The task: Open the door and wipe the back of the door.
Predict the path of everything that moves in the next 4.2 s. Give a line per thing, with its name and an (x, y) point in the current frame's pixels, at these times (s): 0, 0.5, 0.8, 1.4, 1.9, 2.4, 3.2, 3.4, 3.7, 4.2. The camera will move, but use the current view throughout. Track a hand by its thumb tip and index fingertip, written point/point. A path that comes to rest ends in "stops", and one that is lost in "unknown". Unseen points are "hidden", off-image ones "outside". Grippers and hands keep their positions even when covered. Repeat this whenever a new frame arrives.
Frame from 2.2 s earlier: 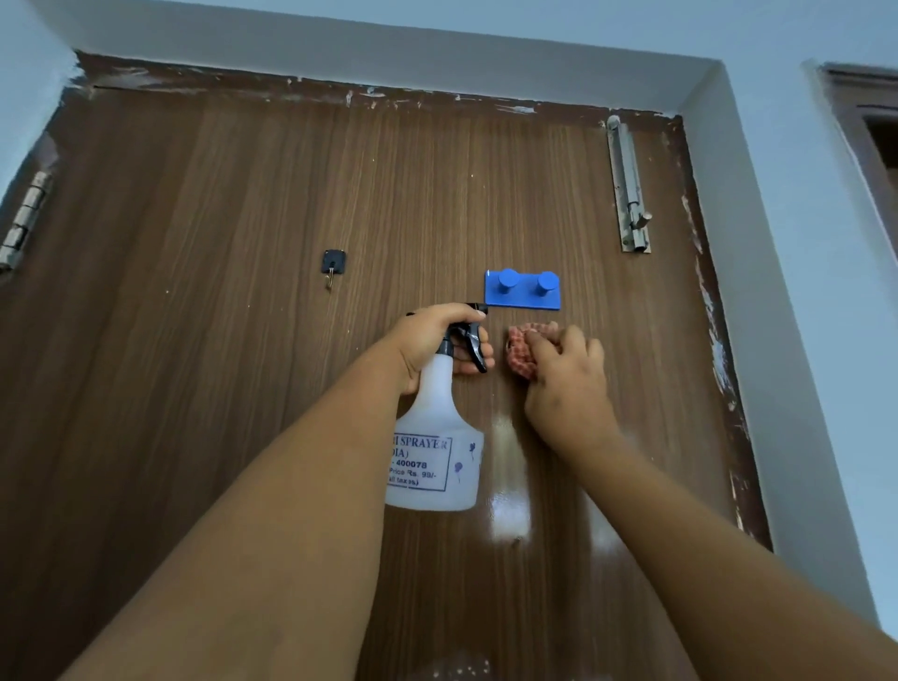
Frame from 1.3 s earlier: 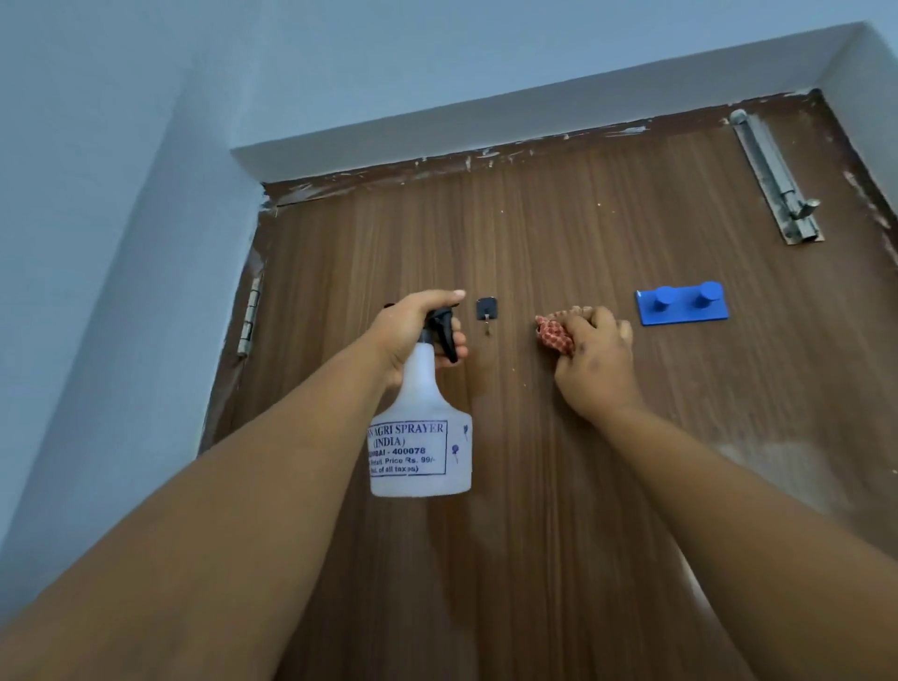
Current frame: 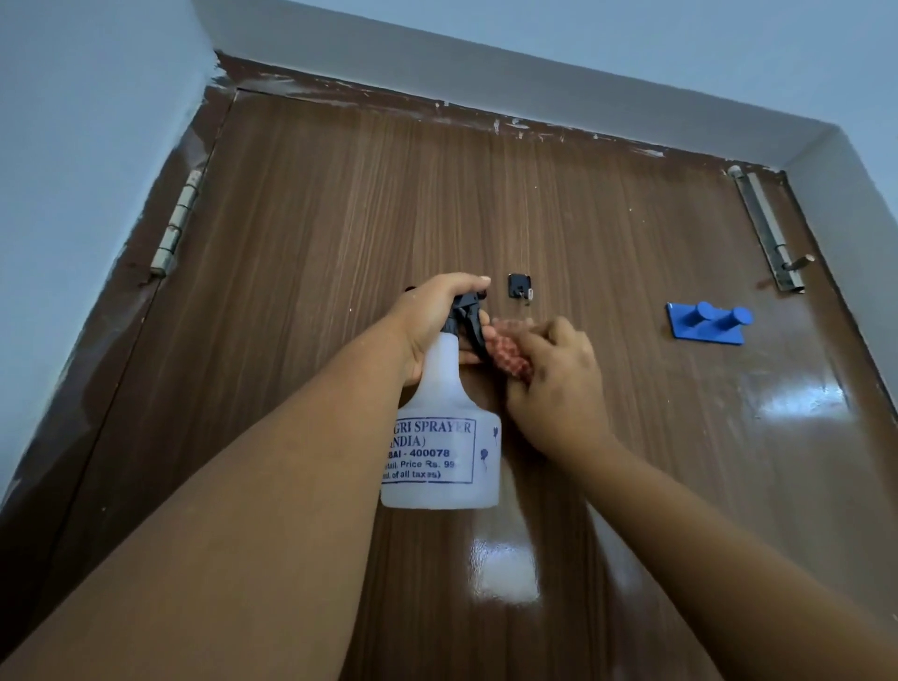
white spray bottle with black trigger: (441, 418) (439, 415) (436, 424) (432, 434) (435, 434) (435, 435) (434, 434) (434, 434) (407, 453) (307, 448)
red checkered cloth: (512, 354) (525, 334) (601, 341) (553, 310) (524, 312) (533, 284) (553, 280) (549, 300) (625, 311) (374, 430)
left hand: (489, 287)/(492, 308) (484, 277)/(486, 312) (484, 283)/(486, 321) (485, 291)/(483, 334) (488, 291)/(485, 330) (487, 293)/(484, 334) (489, 296)/(487, 338) (488, 297)/(486, 338) (477, 305)/(468, 341) (425, 271)/(407, 314)
right hand: (520, 364)/(512, 325) (541, 353)/(534, 315) (597, 344)/(602, 330) (506, 294)/(545, 275) (519, 311)/(516, 288) (523, 283)/(526, 258) (568, 285)/(527, 252) (552, 310)/(539, 275) (620, 298)/(617, 304) (363, 488)/(348, 459)

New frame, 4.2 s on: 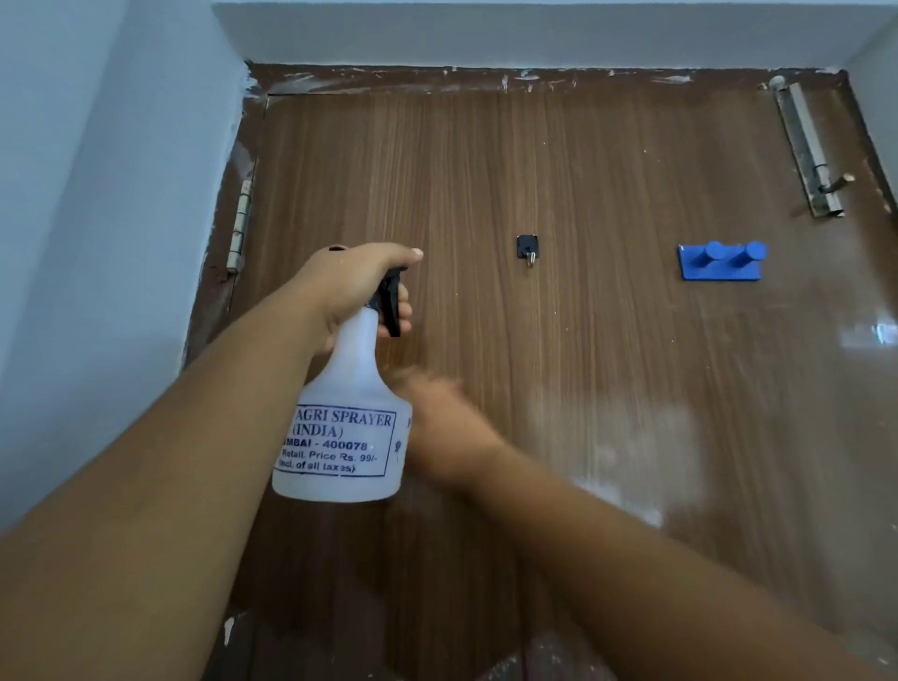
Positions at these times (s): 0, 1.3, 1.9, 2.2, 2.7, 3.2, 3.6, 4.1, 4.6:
white spray bottle with black trigger: (348, 397) (629, 493) (748, 568) outside outside outside outside outside outside
red checkered cloth: (404, 382) (637, 454) (865, 479) outside (800, 511) (444, 674) (567, 442) (409, 435) (213, 498)
left hand: (424, 254)/(413, 290) (713, 331)/(698, 363) (813, 386)/(798, 421) (797, 480)/(780, 501) (652, 652)/(643, 661) (430, 667)/outside (298, 663)/(301, 676) outside (144, 666)/outside
right hand: (399, 426)/(386, 405) (633, 485)/(614, 445) (687, 596)/(669, 570) outside (780, 532)/(780, 495) outside (541, 464)/(549, 432) (384, 460)/(392, 426) (211, 532)/(193, 510)

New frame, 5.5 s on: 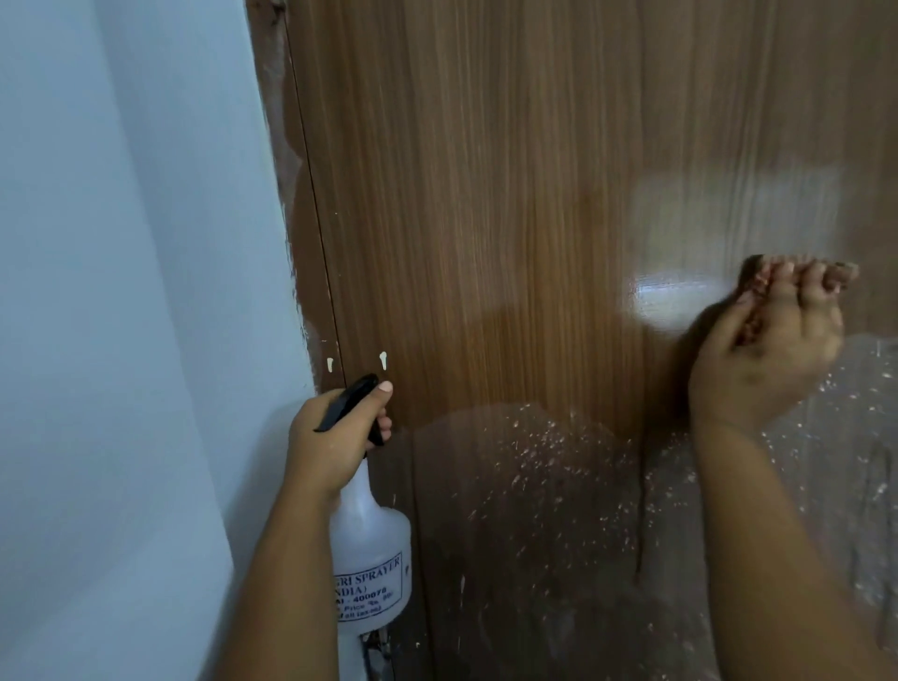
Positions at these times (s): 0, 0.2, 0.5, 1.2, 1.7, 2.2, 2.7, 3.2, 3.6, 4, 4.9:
white spray bottle with black trigger: (362, 522) (355, 526) (357, 520) (490, 504) (680, 522) outside outside outside outside outside outside
red checkered cloth: (786, 285) (547, 320) (400, 425) (665, 359) outside outside outside outside outside outside outside
left hand: (385, 381)/(388, 404) (380, 382)/(383, 405) (384, 373)/(389, 388) (540, 371)/(539, 390) (750, 371)/(733, 406) outside outside outside outside outside outside
right hand: (764, 296)/(799, 269) (533, 355)/(539, 328) (375, 456)/(366, 433) (642, 389)/(646, 359) outside outside outside outside outside outside (897, 466)/(887, 417)

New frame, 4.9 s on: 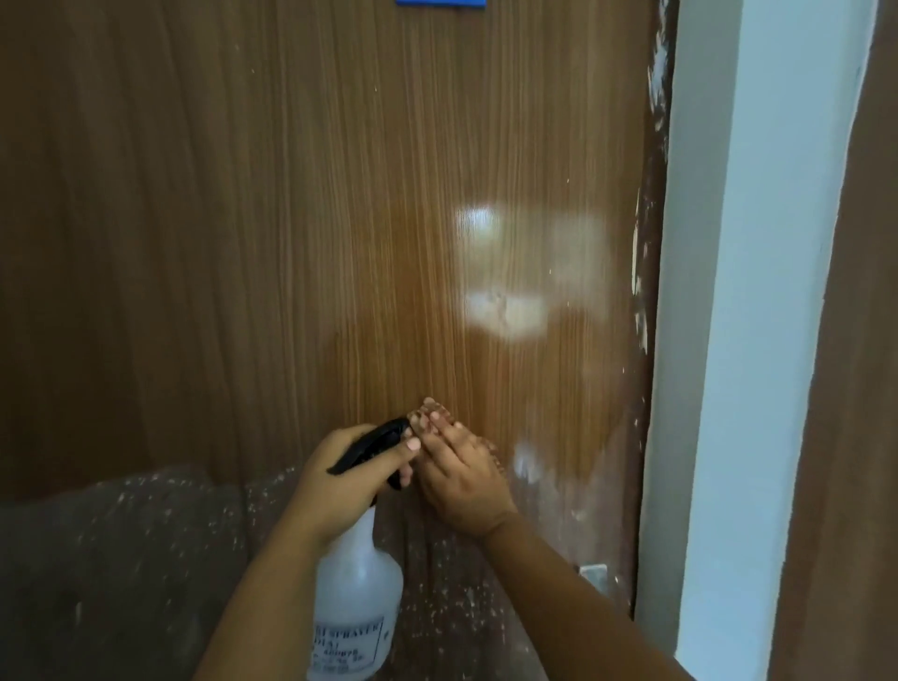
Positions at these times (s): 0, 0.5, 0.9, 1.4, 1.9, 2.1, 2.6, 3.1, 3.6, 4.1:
white spray bottle with black trigger: (352, 569) (349, 617) (352, 657) outside outside (217, 665) (123, 676) (76, 668) outside outside
red checkered cloth: (449, 428) (489, 451) (630, 434) (600, 448) (370, 534) (399, 488) (293, 515) (330, 459) (356, 415) (213, 363)
left hand: (420, 436)/(415, 461) (418, 480)/(411, 499) (421, 517)/(411, 534) (398, 590)/(382, 613) (302, 545)/(301, 570) (286, 529)/(284, 547) (220, 538)/(210, 564) (180, 533)/(177, 553) (118, 543)/(116, 562) (54, 554)/(58, 566)
right hand: (420, 459)/(410, 423) (475, 484)/(477, 447) (604, 445)/(636, 426) (582, 466)/(622, 435) (346, 585)/(337, 518) (387, 536)/(392, 477) (256, 556)/(266, 504) (300, 485)/(324, 448) (329, 421)/(365, 401) (196, 395)/(206, 355)

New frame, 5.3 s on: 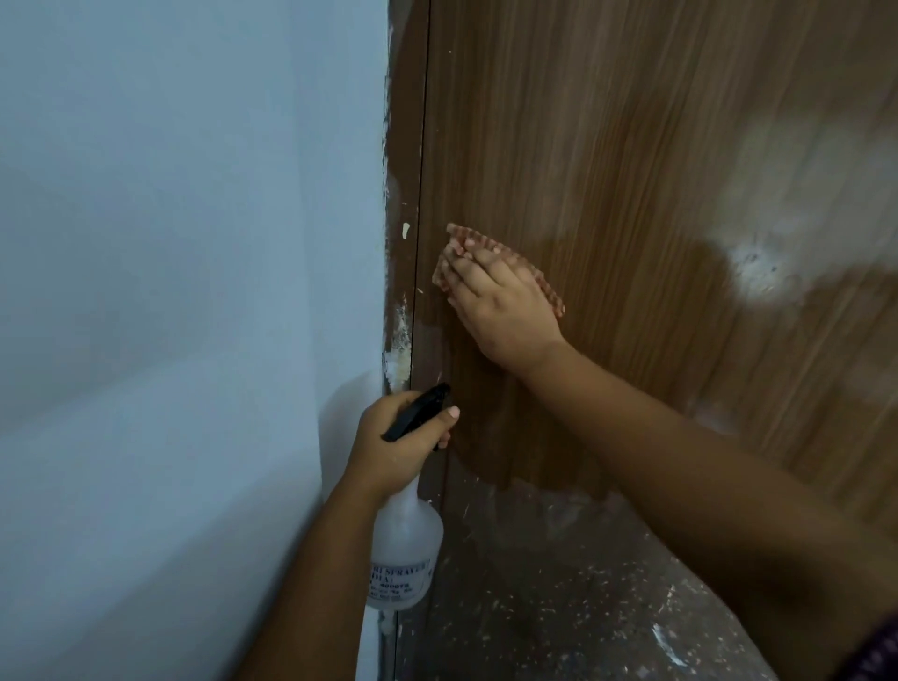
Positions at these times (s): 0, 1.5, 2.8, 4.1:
white spray bottle with black trigger: (404, 511) (518, 560) (835, 614) outside
red checkered cloth: (491, 261) (781, 513) outside outside
left hand: (450, 408)/(446, 419) (597, 487)/(583, 504) outside outside
right hand: (464, 295)/(454, 255) (735, 505)/(790, 506) outside outside

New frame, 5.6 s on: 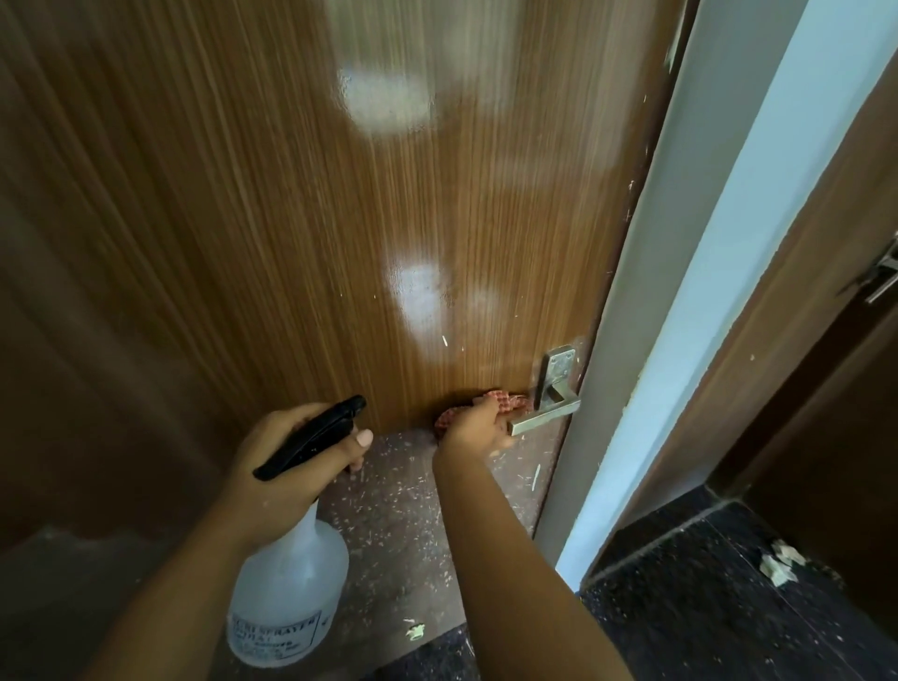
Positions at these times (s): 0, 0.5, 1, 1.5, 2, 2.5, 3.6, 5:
white spray bottle with black trigger: (292, 548) (316, 542) (324, 534) (386, 530) (429, 504) (441, 492) (452, 471) (460, 512)
red checkered cloth: hidden (500, 412) (512, 403) (517, 399) (589, 417) (529, 359) (584, 359) (518, 454)
left hand: (370, 429)/(361, 431) (397, 440)/(388, 459) (403, 432)/(393, 447) (461, 426)/(452, 446) (491, 398)/(482, 420) (496, 385)/(485, 396) (506, 368)/(490, 387) (510, 426)/(491, 434)

